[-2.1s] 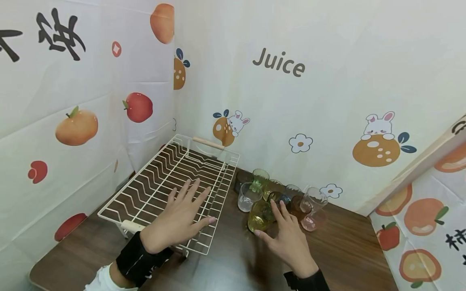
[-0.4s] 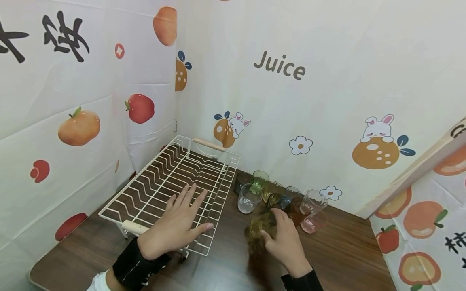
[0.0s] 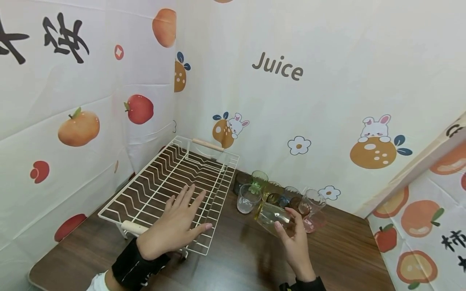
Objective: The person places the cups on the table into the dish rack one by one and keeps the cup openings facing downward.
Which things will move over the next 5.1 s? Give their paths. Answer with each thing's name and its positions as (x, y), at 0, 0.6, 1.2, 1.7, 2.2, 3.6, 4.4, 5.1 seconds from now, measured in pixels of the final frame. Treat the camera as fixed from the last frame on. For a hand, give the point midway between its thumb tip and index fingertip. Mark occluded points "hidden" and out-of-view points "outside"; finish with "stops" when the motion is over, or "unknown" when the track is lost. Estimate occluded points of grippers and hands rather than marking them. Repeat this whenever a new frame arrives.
yellow glass cup: (273, 218) (285, 212) (284, 211) (268, 213) (262, 213) (214, 163) (215, 161) (220, 159)
left hand: (206, 208) (209, 208) (225, 206) (270, 214) (272, 224) (219, 159) (218, 158) (224, 156)
right hand: (281, 216) (299, 215) (299, 212) (282, 217) (276, 217) (307, 202) (313, 216) (311, 217)

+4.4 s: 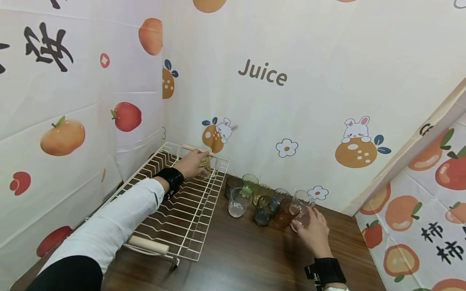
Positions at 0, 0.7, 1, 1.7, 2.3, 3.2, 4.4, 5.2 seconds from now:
pink glass cup: (298, 222) (298, 222) (298, 222) (299, 222) (300, 225) (297, 232) (287, 224) (285, 208)
left hand: (207, 163) (213, 160) (212, 161) (212, 161) (212, 159) (229, 168) (235, 198) (240, 210)
right hand: (302, 216) (301, 217) (300, 217) (301, 217) (301, 221) (299, 229) (293, 218) (296, 206)

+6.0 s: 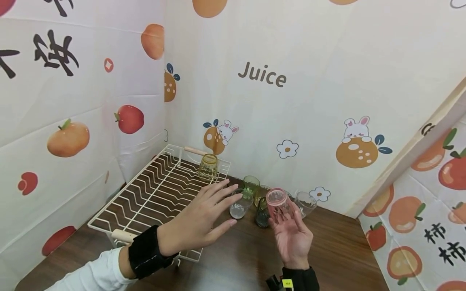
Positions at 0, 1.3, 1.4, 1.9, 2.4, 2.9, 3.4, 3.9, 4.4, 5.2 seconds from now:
pink glass cup: (279, 205) (249, 218) (249, 219) (248, 218) (241, 212) (224, 190) (200, 184) (197, 190) (198, 189) (203, 181)
left hand: (239, 210) (254, 220) (253, 222) (253, 224) (246, 214) (227, 190) (209, 182) (204, 190) (204, 188) (210, 179)
right hand: (294, 204) (259, 214) (259, 215) (258, 216) (261, 209) (284, 204) (294, 204) (302, 204) (305, 204) (301, 204)

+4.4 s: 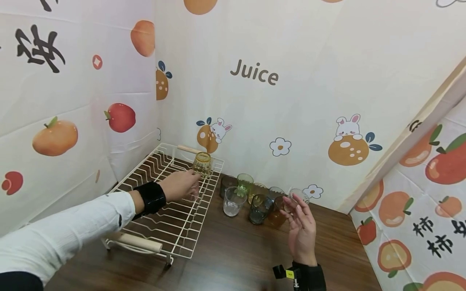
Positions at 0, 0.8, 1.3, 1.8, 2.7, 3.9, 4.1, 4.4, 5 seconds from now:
pink glass cup: (191, 188) (196, 180) stops
left hand: (197, 187) (203, 178) (203, 176) (204, 176) (203, 176) (202, 178) stops
right hand: (297, 201) (293, 201) (291, 202) (286, 203) (271, 202) (255, 207) (256, 208) (257, 210) (266, 215)

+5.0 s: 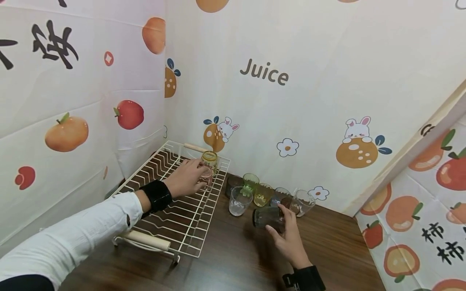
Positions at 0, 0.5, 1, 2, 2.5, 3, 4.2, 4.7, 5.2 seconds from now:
dark gray glass cup: (268, 217) (267, 219) (273, 221) (267, 224) (263, 228) (262, 228) (261, 230) (247, 214) (212, 187)
left hand: (207, 178) (205, 179) (208, 182) (243, 205) (267, 233) (266, 233) (263, 235) (251, 219) (219, 188)
right hand: (273, 215) (278, 218) (283, 219) (277, 222) (271, 225) (270, 225) (269, 226) (276, 216) (287, 201)

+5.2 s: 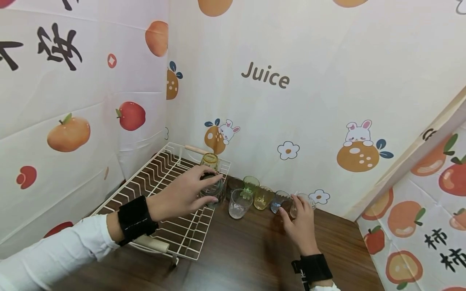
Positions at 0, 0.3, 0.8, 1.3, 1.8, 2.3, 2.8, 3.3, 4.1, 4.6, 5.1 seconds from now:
dark gray glass cup: (212, 188) (201, 186) (195, 195) stops
left hand: (219, 190) (208, 184) (202, 193) (205, 190) (204, 189) (204, 189) (204, 189) (205, 188) (206, 186) (209, 184) (210, 183)

